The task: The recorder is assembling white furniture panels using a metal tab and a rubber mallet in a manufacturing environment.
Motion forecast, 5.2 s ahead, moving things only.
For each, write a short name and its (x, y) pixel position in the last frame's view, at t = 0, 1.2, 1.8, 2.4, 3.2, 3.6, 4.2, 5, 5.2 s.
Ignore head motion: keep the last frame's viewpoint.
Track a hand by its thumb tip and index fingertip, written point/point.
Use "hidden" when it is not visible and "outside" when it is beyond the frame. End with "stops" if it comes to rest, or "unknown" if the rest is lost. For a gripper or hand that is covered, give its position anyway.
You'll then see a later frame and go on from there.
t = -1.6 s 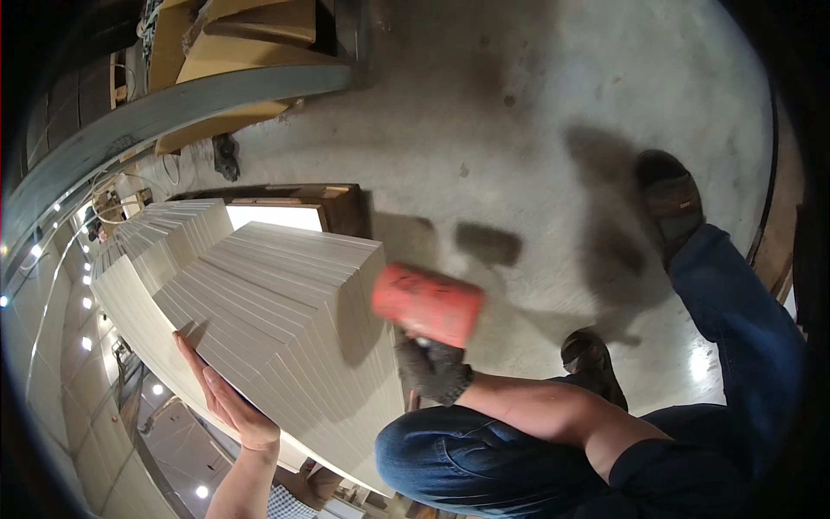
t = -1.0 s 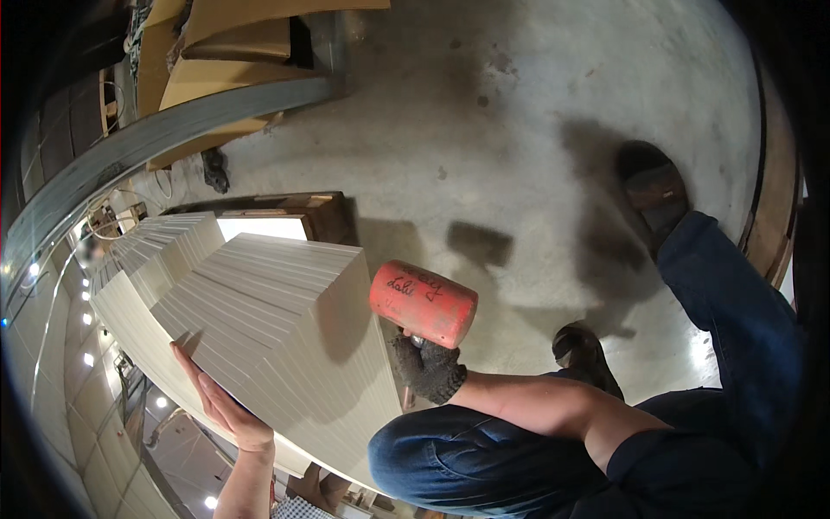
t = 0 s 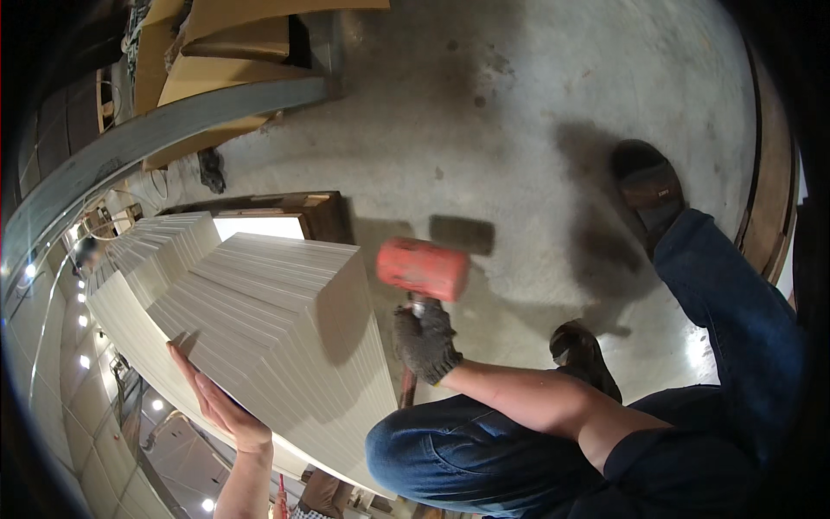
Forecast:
red rubber mallet: (423, 272) (343, 197) (326, 193) (317, 191) (309, 214) (317, 177) (318, 209) (300, 181) (301, 217)
left hand: (220, 384)/(185, 353) (196, 383)/(175, 344) stops
right hand: (392, 318)/(398, 311) (374, 226)/(378, 225) (348, 212)/(371, 218) (352, 229)/(362, 227) (349, 226)/(354, 223) (370, 206)/(360, 196) (334, 211)/(356, 224) (342, 235)/(356, 228) (349, 236)/(343, 228)

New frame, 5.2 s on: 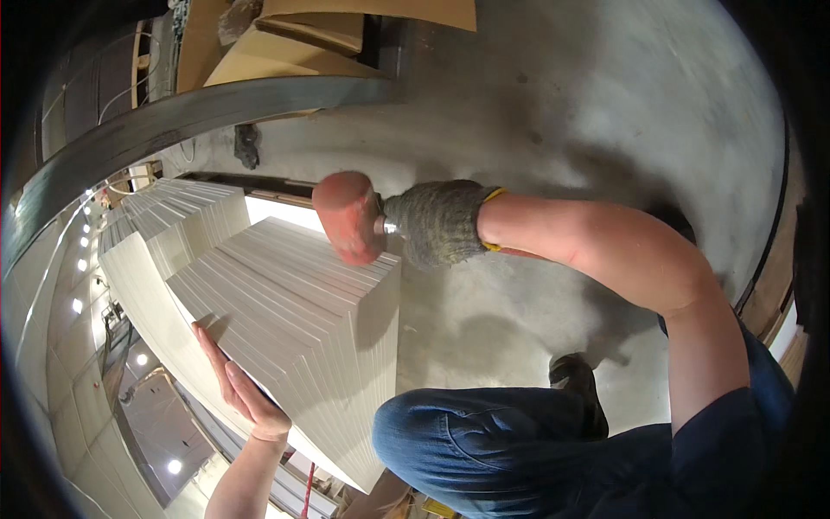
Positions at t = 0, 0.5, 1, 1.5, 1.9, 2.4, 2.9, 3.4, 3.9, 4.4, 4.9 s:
red rubber mallet: (353, 218) (342, 210) (311, 250) (311, 237) (320, 268) (286, 265) (288, 296) (282, 260) (278, 275) (236, 264) (259, 289)
right hand: (398, 247)/(391, 236) (401, 252)/(377, 238) (381, 277)/(354, 260) (393, 272)/(370, 255) (386, 285)/(358, 268) (377, 301)/(357, 275) (382, 307)/(355, 288) (376, 293)/(352, 270) (365, 298)/(350, 277) (342, 325)/(314, 277) (367, 314)/(339, 284)

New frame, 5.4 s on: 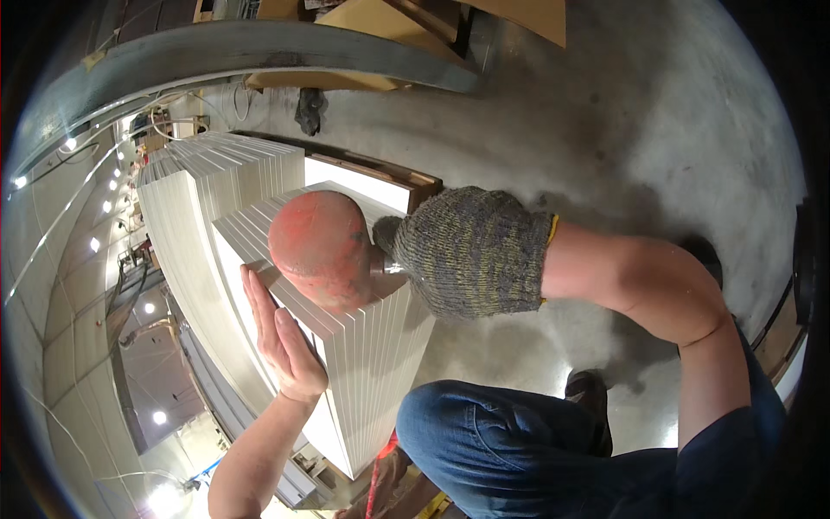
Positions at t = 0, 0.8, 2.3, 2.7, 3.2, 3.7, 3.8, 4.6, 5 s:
red rubber mallet: (326, 252) (342, 249) (398, 220) (408, 201) (419, 213) (408, 193) (407, 223) (383, 195) (402, 218)
right hand: (436, 282)/(416, 254) (442, 272)/(412, 248) (467, 249)/(437, 229) (472, 235)/(446, 219) (479, 241)/(448, 223) (469, 243)/(442, 223) (473, 247)/(445, 228) (453, 245)/(431, 227) (465, 240)/(439, 220)

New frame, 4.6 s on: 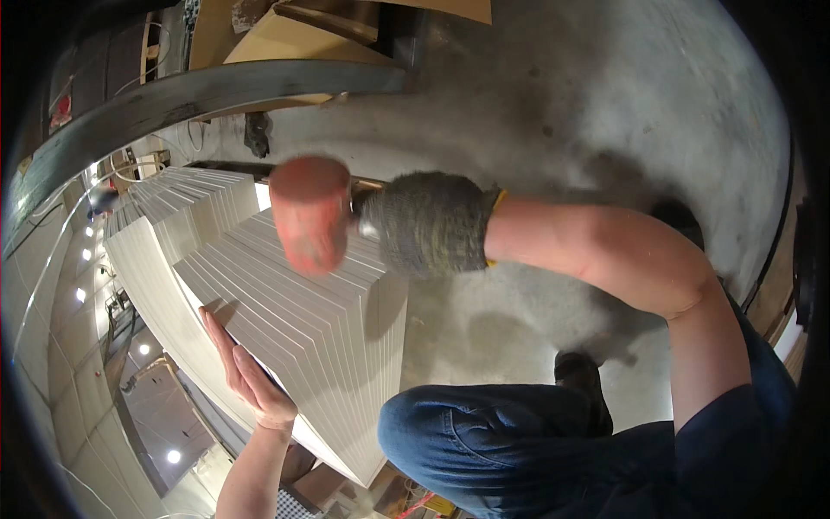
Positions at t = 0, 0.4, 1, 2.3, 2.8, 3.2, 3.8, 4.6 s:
red rubber mallet: (315, 217) (341, 234) (357, 224) (377, 215) (375, 205) (375, 209) (362, 198) (453, 158)
right hand: (393, 254)/(370, 239) (407, 245)/(380, 229) (414, 237)/(390, 222) (439, 238)/(420, 222) (432, 228)/(412, 209) (430, 233)/(413, 217) (394, 216)/(403, 213) (496, 182)/(483, 167)

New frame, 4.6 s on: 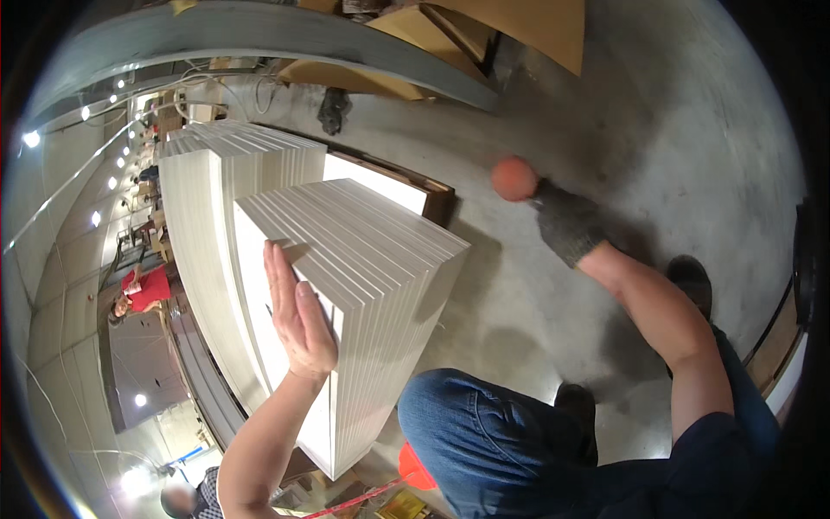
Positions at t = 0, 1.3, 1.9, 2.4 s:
red rubber mallet: (517, 180) (532, 209) (537, 227) (537, 227)
left hand: (300, 289)/(279, 246) (310, 280)/(294, 254) (246, 226)/(224, 233) (254, 225)/(260, 225)
right hand: (547, 211)/(538, 195) (553, 240)/(553, 212) (379, 348)/(412, 334) (333, 347)/(369, 333)

